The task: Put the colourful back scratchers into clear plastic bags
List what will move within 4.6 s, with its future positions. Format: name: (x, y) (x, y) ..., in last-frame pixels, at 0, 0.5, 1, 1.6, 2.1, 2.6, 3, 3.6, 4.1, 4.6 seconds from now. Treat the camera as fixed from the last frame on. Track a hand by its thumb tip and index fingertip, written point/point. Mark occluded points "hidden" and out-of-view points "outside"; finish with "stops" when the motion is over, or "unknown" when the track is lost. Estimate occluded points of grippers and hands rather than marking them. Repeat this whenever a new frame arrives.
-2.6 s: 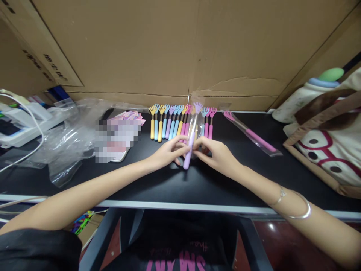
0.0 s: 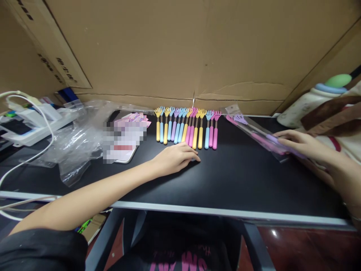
purple back scratcher in clear bag: (264, 134) (261, 135) (259, 134) (269, 134) (279, 142) stops
pink back scratcher in clear bag: (253, 135) (253, 135) (252, 134) (260, 134) stops
left hand: (191, 158)/(199, 161) (191, 159)/(199, 161) (192, 160)/(200, 160) (192, 160)/(200, 160) (192, 161)/(200, 160) (193, 161)/(198, 159) (192, 161)/(199, 160) (192, 161)/(199, 160) (188, 152)/(194, 152) (137, 106)/(137, 105)
right hand: (277, 139)/(271, 137) (264, 138)/(258, 132) (256, 149)/(252, 138) (257, 145)/(260, 135) (243, 144)/(240, 138) (206, 162)/(205, 162) (210, 163)/(203, 161) stops

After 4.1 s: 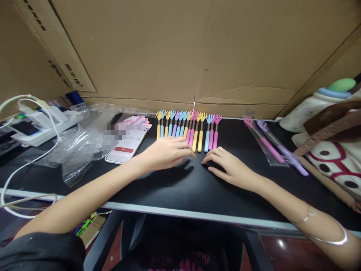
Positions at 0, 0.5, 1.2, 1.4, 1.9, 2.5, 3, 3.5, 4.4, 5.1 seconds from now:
long clear plastic bag: hidden (125, 112) (128, 100) (140, 82) (193, 159) (186, 157) (195, 144) (197, 152) (181, 154) (180, 156)
left hand: (187, 155)/(193, 155) (138, 109)/(139, 108) (132, 94)/(130, 101) (141, 82)/(141, 79) (191, 153)/(199, 149) (187, 154)/(191, 147) (182, 138)/(191, 139) (194, 163)/(207, 151) (199, 171)/(203, 156) (198, 166)/(200, 149)
right hand: (209, 166)/(204, 165) (210, 167)/(203, 165) (210, 168)/(204, 166) (210, 169)/(204, 166) (214, 158)/(210, 158) (214, 159)/(215, 154) (228, 151)/(221, 156) (210, 168)/(203, 171) (217, 162)/(214, 168) (210, 155)/(210, 161)

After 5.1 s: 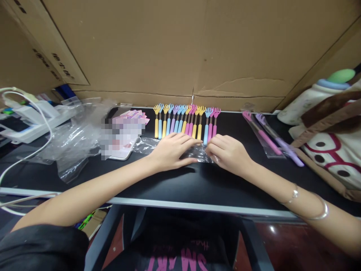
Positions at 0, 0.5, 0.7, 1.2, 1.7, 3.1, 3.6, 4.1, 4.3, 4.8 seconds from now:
pink back scratcher: (215, 126) (215, 126) (215, 126) (215, 126) (215, 126) (215, 126) (215, 126) (217, 126) (222, 127) (236, 133)
left hand: (198, 160)/(200, 142) (193, 163)/(195, 142) (193, 162)/(196, 144) (194, 163)/(195, 147) (198, 161)/(196, 145) (198, 158)/(197, 147) (193, 153)/(195, 144) stops
right hand: (210, 148)/(210, 154) (199, 147)/(201, 149) (202, 146)/(204, 149) (198, 151)/(200, 152) (202, 149)/(201, 151) (202, 149)/(201, 150) (212, 136)/(212, 135) (217, 135)/(216, 132) (221, 133)/(224, 132) (228, 134)/(237, 134)

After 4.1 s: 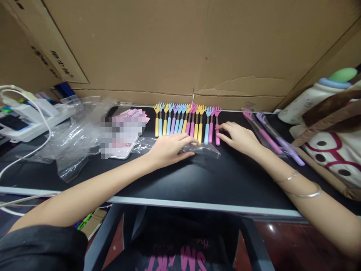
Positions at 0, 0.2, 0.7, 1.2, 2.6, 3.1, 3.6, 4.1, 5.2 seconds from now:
pink back scratcher: (217, 126) (223, 126) (236, 133) (237, 132) (241, 114) (239, 116) (236, 143) (237, 154) (234, 154)
right hand: (217, 134)/(216, 131) (222, 133)/(225, 131) (229, 133)/(238, 133) (233, 131)/(241, 133) (235, 117)/(233, 117) (238, 111)/(230, 119) (228, 143)/(229, 145) (228, 157)/(230, 157) (228, 157)/(230, 158)

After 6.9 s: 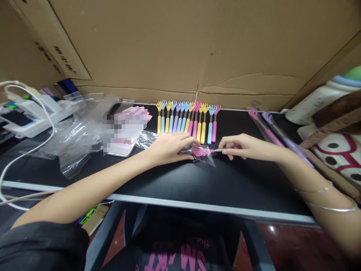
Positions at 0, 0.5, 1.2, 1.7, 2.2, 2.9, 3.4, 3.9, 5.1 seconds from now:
pink back scratcher: (226, 150) (223, 150) (217, 154) (218, 150) (215, 150) (211, 144) (195, 148) (191, 145) (177, 150)
left hand: (194, 157)/(198, 144) (196, 158)/(199, 144) (199, 156)/(203, 139) (195, 159)/(199, 137) (192, 151)/(194, 142) (187, 144)/(190, 139) (188, 149)/(195, 142) (185, 145)/(192, 140) (190, 153)/(199, 148)
right hand: (221, 154)/(221, 154) (218, 152)/(216, 152) (207, 155)/(201, 142) (212, 151)/(207, 143) (212, 153)/(208, 146) (226, 149)/(224, 150) (209, 154)/(211, 153) (225, 157)/(220, 154) (210, 166)/(204, 151)

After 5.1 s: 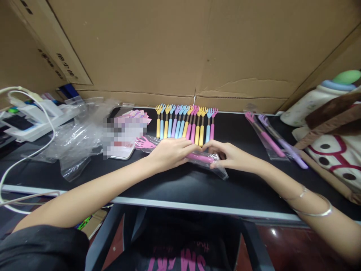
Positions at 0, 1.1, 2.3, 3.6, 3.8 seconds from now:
long clear plastic bag: (178, 154) (220, 126) (197, 157) stops
pink back scratcher: (176, 152) (211, 127) (205, 149) stops
left hand: (188, 155)/(197, 150) (184, 135)/(191, 125) (191, 151)/(187, 149) unknown
right hand: (207, 167)/(202, 153) (264, 111)/(247, 110) (223, 123)/(224, 131) stops

